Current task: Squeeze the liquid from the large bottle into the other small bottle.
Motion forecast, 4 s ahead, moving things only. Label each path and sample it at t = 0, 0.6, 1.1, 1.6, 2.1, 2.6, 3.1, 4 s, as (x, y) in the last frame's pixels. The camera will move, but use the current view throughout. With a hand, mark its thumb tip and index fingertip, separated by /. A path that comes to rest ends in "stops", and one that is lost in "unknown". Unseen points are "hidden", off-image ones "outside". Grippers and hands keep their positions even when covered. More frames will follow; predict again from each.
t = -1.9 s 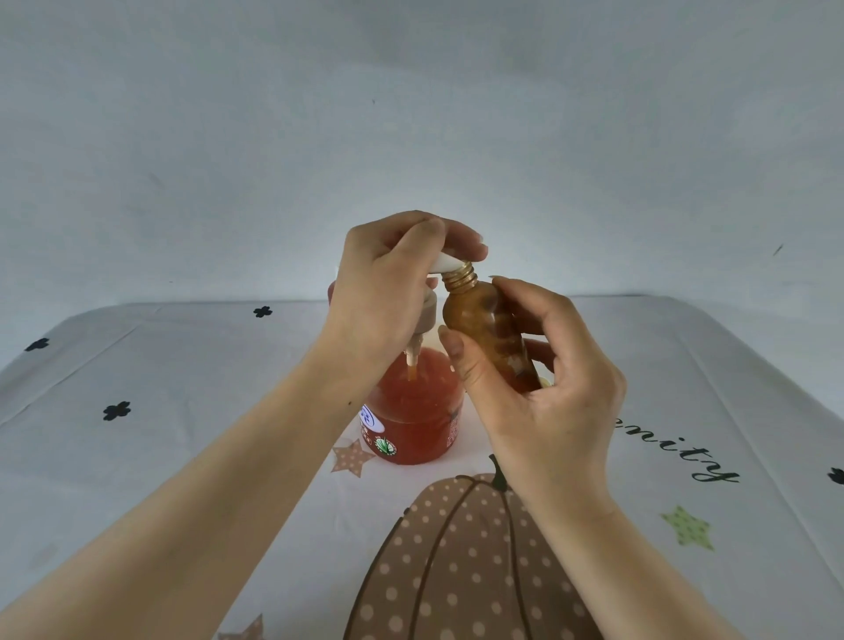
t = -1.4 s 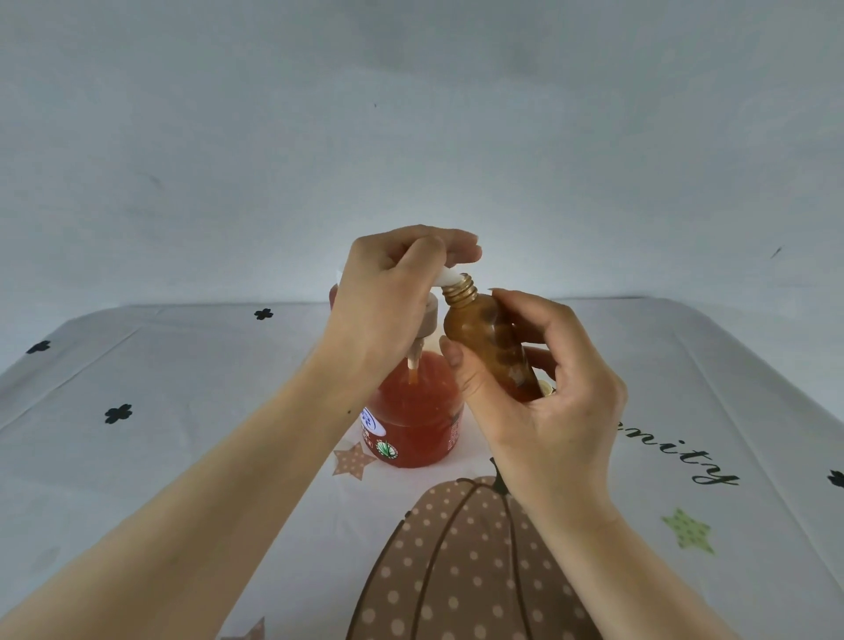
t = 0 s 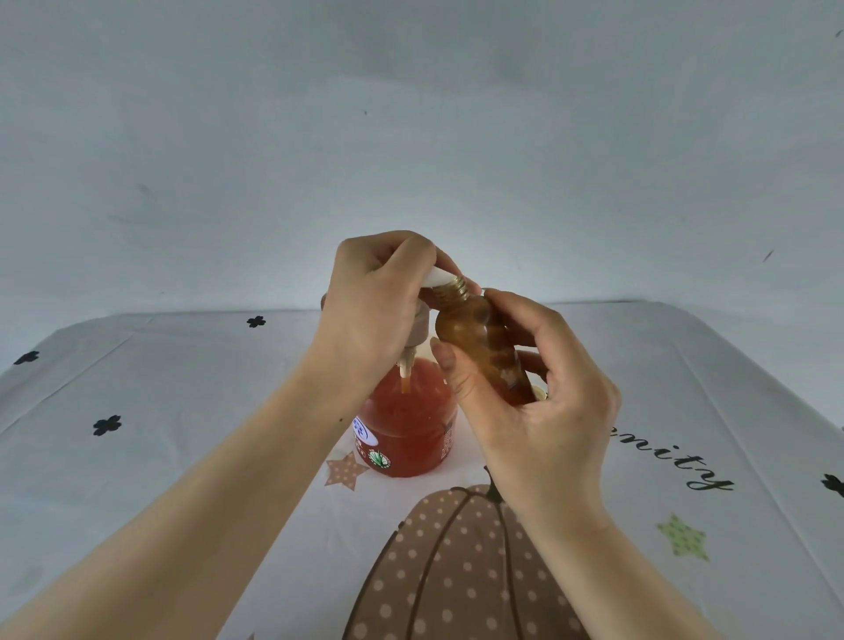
left hand: (421, 262)/(459, 294) (418, 262)/(458, 287) (418, 252)/(465, 268) (424, 263)/(470, 283) (426, 272)/(458, 306) (422, 257)/(462, 280) (425, 261)/(463, 287) (432, 237)/(461, 287)

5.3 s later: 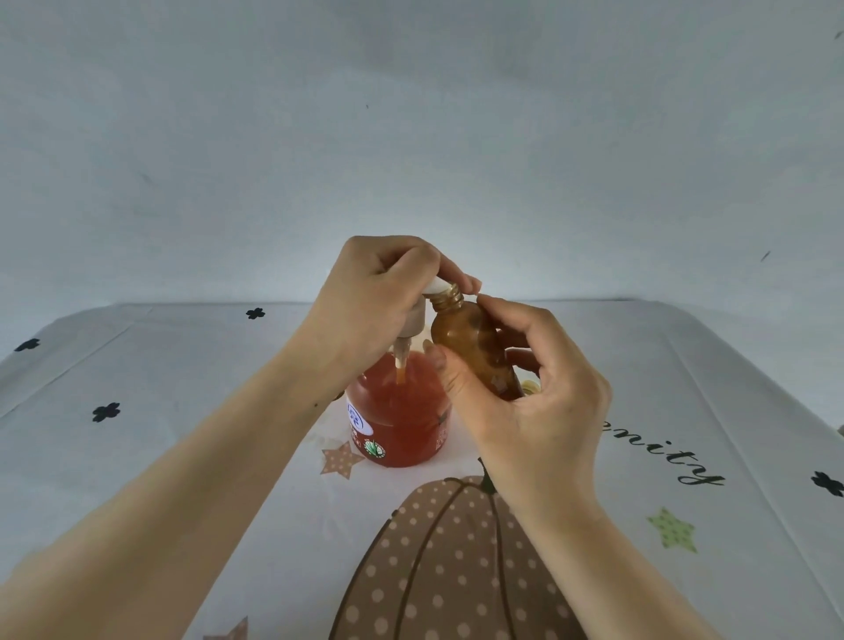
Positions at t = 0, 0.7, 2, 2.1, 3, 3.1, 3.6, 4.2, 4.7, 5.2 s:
left hand: (424, 266)/(460, 293) (417, 244)/(464, 265) (413, 255)/(453, 282) (413, 253)/(454, 280) (414, 249)/(459, 272) (413, 251)/(457, 278) (417, 264)/(449, 296) (415, 243)/(445, 276) (415, 257)/(434, 290) (419, 264)/(439, 297)
right hand: (438, 339)/(478, 304) (439, 324)/(481, 285) (438, 328)/(480, 286) (437, 327)/(480, 284) (437, 324)/(479, 282) (436, 327)/(478, 285) (438, 332)/(475, 291) (437, 325)/(482, 280) stops

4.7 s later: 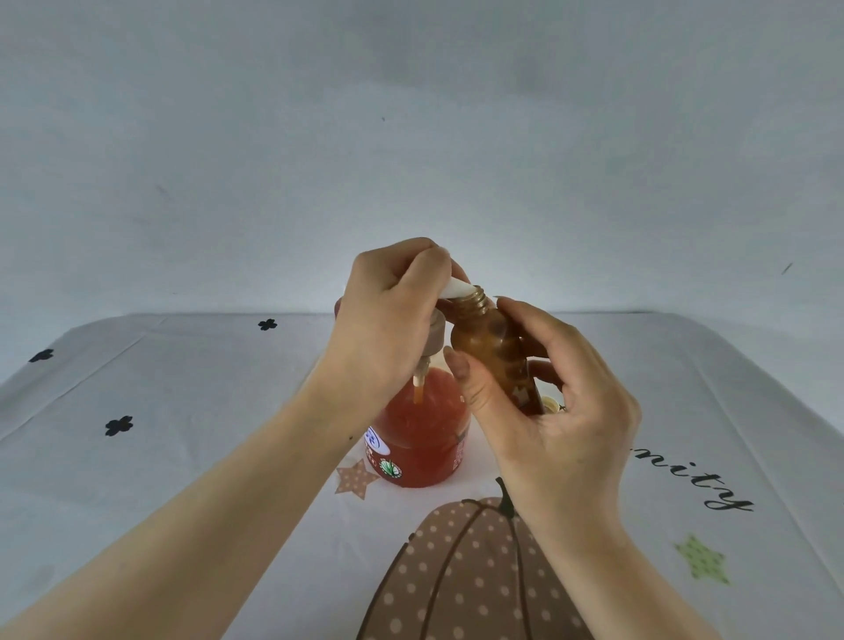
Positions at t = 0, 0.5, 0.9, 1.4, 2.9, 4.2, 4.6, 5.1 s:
left hand: (436, 273)/(454, 306) (439, 279)/(460, 313) (454, 233)/(463, 300) (446, 248)/(435, 298) (450, 262)/(476, 286) (454, 272)/(489, 288) (440, 254)/(487, 245) (439, 271)/(496, 251)

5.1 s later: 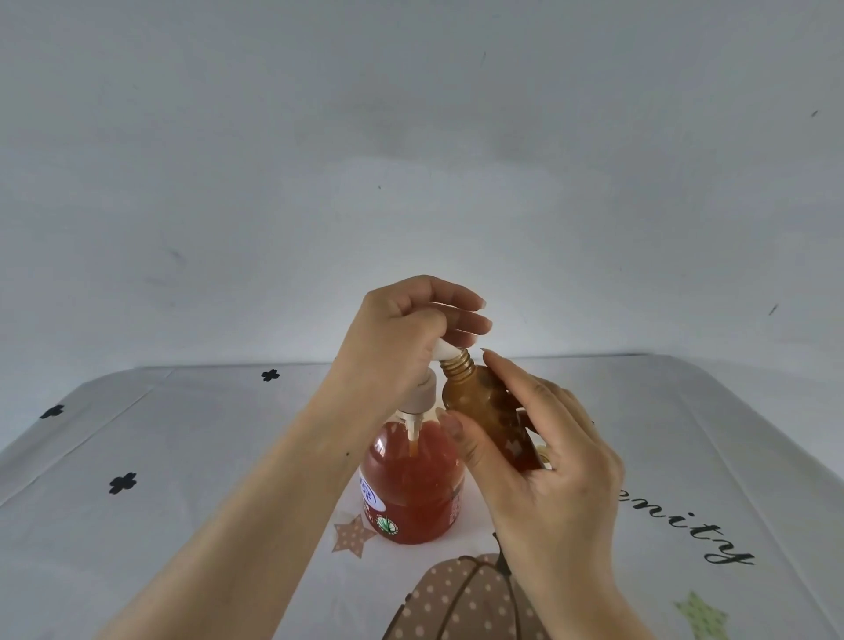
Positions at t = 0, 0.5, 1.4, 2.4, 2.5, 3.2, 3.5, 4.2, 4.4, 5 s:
left hand: (430, 330)/(482, 312) (426, 359)/(486, 357) (421, 334)/(477, 330) (422, 342)/(478, 348) (419, 334)/(476, 335) (422, 336)/(476, 338) (415, 347)/(471, 356) (422, 325)/(466, 308) (427, 309)/(450, 303) (422, 329)/(463, 307)

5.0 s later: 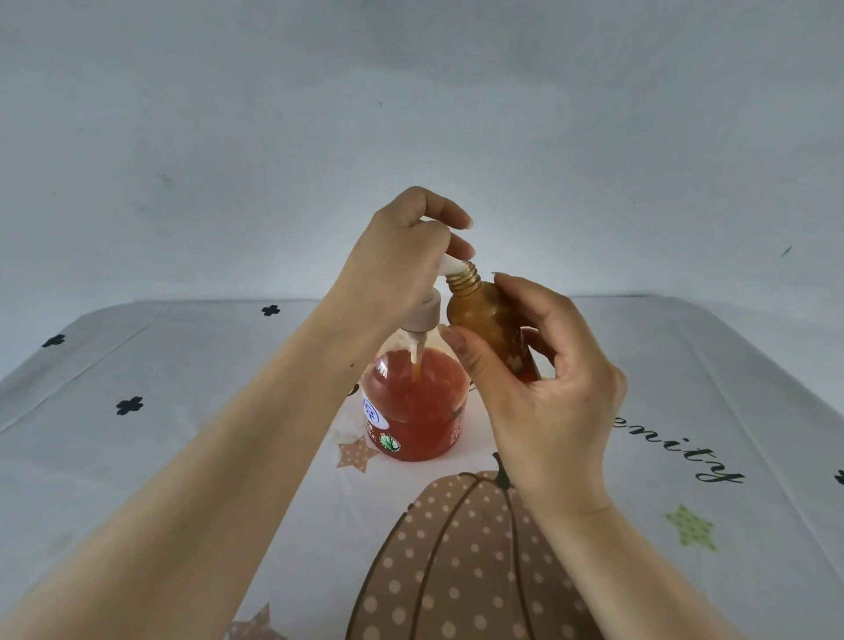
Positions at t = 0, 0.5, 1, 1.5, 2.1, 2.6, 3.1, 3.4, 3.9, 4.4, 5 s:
left hand: (426, 251)/(470, 227) (426, 267)/(477, 248) (428, 240)/(473, 219) (423, 246)/(477, 229) (431, 270)/(484, 278) (427, 236)/(473, 234) (426, 244)/(474, 235) (423, 256)/(482, 251) (424, 265)/(478, 274) (428, 249)/(475, 240) (429, 248)/(482, 244)
right hand: (456, 322)/(501, 277) (456, 336)/(495, 288) (460, 323)/(507, 278) (456, 320)/(498, 278) (450, 340)/(491, 292) (455, 320)/(501, 274) (460, 319)/(504, 269) (453, 324)/(497, 275) (450, 342)/(495, 287) (456, 320)/(503, 271) (456, 319)/(499, 271)

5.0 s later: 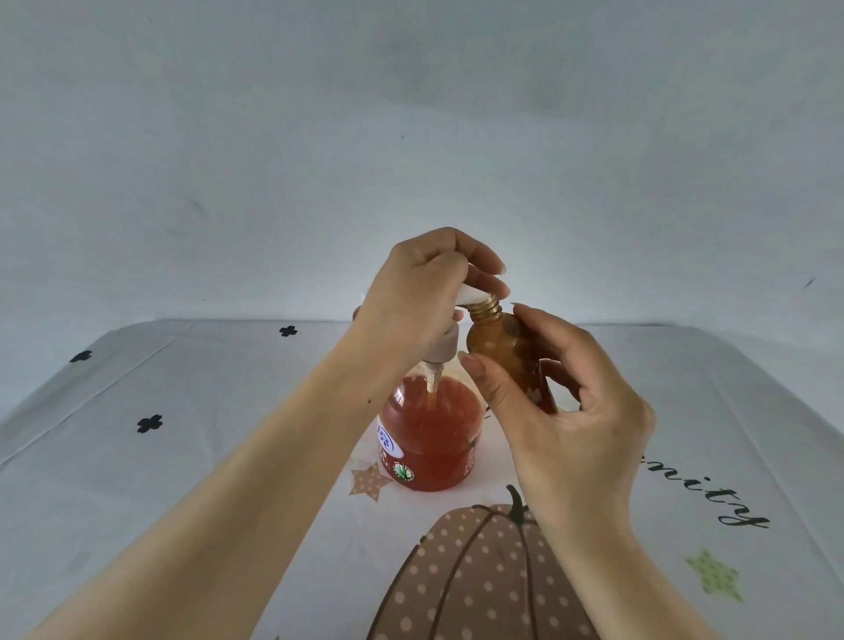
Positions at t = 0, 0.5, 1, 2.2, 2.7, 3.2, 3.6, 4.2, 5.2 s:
left hand: (448, 279)/(500, 277) (448, 292)/(509, 298) (443, 277)/(494, 277) (453, 288)/(507, 290) (451, 284)/(505, 294) (457, 269)/(488, 246) (453, 281)/(495, 251) (462, 296)/(513, 293) (459, 263)/(491, 257)
right hand: (475, 352)/(517, 305) (473, 365)/(510, 319) (476, 355)/(520, 306) (473, 359)/(516, 306) (469, 371)/(510, 318) (485, 355)/(525, 301) (481, 359)/(522, 300) (477, 375)/(523, 307) (477, 361)/(524, 303)

